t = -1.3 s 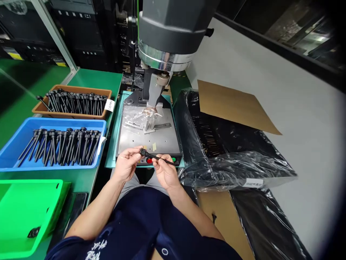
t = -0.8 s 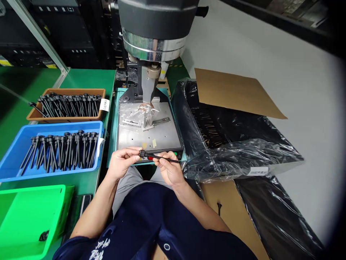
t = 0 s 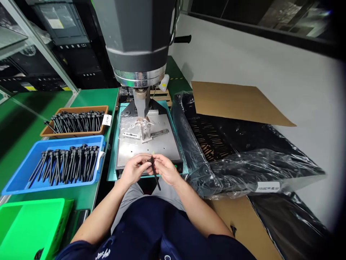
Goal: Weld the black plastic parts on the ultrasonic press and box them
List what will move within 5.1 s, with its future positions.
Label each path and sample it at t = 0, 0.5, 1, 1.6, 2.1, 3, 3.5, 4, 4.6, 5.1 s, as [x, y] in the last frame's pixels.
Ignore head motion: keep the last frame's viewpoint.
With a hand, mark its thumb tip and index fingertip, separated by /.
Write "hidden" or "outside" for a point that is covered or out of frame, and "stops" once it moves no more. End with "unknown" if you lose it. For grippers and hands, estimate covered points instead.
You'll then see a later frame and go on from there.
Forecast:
black plastic stem with knob head: [155, 172] [166, 156] [150, 146] [148, 129] [147, 128] stops
left hand: [150, 163]/[151, 159] [156, 145]/[154, 137] [146, 142]/[143, 135] [147, 146]/[147, 140] [134, 138]/[133, 132] [144, 127]/[143, 120] [146, 122]/[145, 122] [145, 121]/[146, 120] [140, 124]/[141, 116] [130, 126]/[130, 119]
right hand: [157, 162]/[152, 158] [166, 147]/[167, 143] [150, 138]/[150, 134] [147, 127]/[146, 121] unknown

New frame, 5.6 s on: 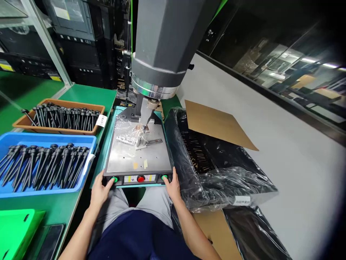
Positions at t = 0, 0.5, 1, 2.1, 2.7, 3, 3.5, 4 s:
black plastic stem with knob head: [143, 134] [143, 134] [143, 134] [143, 135] [147, 139] [158, 158] [148, 166] [137, 170]
left hand: [112, 179]/[104, 169] [112, 178]/[106, 169] [125, 169]/[125, 166] [129, 157]/[127, 149] [130, 158]/[129, 150] [132, 161]/[131, 155] [144, 177]/[142, 167] [140, 175]/[138, 171]

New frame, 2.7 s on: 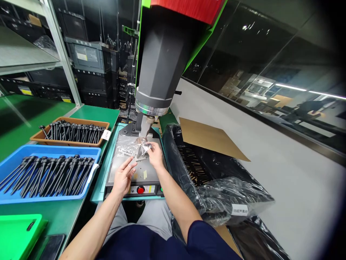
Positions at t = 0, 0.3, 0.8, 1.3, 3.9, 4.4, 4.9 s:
black plastic stem with knob head: [147, 149] [157, 166] [148, 172] [139, 175] hidden hidden hidden
left hand: [132, 164]/[132, 158] [134, 168]/[133, 164] [144, 181]/[143, 173] [141, 179]/[139, 177] [35, 230]/[24, 233] [72, 204]/[67, 199] [137, 185]/[137, 181]
right hand: [147, 147]/[148, 144] [156, 164]/[159, 160] [145, 172]/[150, 167] [140, 171]/[142, 162] unknown

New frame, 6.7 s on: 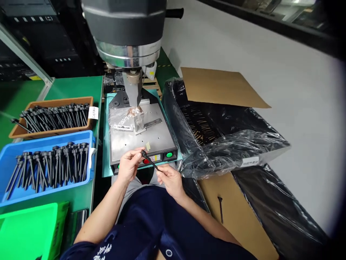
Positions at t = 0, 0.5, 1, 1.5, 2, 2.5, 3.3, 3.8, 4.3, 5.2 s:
black plastic stem with knob head: [151, 162] [146, 163] [157, 158] [143, 142] [140, 118] [137, 117] stops
clear plastic film sheet: [125, 119] [125, 119] [124, 125] [122, 126] [114, 121] [111, 121] [113, 121] [118, 119] [121, 115] [122, 117]
left hand: [141, 154]/[140, 153] [144, 151]/[142, 149] [137, 133]/[140, 132] [133, 130]/[132, 131] [128, 117]/[126, 119] [124, 115]/[122, 117] [128, 121]/[125, 122] [130, 123]/[127, 125] [128, 120]/[124, 122] [125, 122]/[121, 120]
right hand: [157, 173]/[157, 170] [148, 155]/[145, 150] [157, 147]/[156, 142] [144, 138]/[143, 135] [139, 114]/[141, 110] [133, 110]/[134, 104] [143, 97]/[135, 102] [124, 93]/[120, 97] unknown

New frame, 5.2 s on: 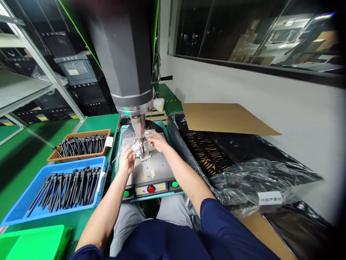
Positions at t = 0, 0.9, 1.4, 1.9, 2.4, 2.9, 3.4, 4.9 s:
clear plastic film sheet: [131, 144] [133, 141] [132, 141] [133, 140] [132, 137] [135, 146] stops
left hand: [132, 149]/[130, 147] [142, 143]/[141, 140] [142, 144]/[141, 139] [141, 146]/[142, 139] [141, 146]/[140, 139] [132, 160]/[131, 151] [125, 194]/[117, 184] [137, 158]/[142, 154]
right hand: [147, 139]/[148, 133] [149, 137]/[149, 133] [142, 141]/[141, 138] [143, 142]/[142, 136] [143, 142]/[144, 134] [163, 157]/[165, 147] [175, 186]/[181, 174] [177, 180]/[178, 174]

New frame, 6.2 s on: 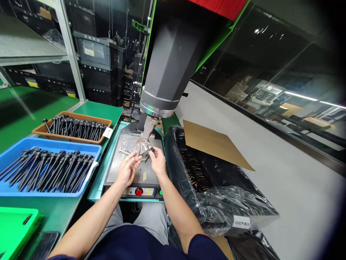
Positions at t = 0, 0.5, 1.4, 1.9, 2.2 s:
black plastic stem with knob head: [150, 154] [148, 171] [130, 173] [123, 174] [59, 160]
left hand: [135, 157]/[136, 152] [141, 174]/[141, 170] [133, 179]/[134, 176] [123, 181]/[123, 179] [60, 167]/[59, 163]
right hand: [150, 151]/[151, 147] [146, 169]/[148, 163] [130, 176]/[131, 164] [123, 177]/[128, 162] [129, 178]/[132, 165]

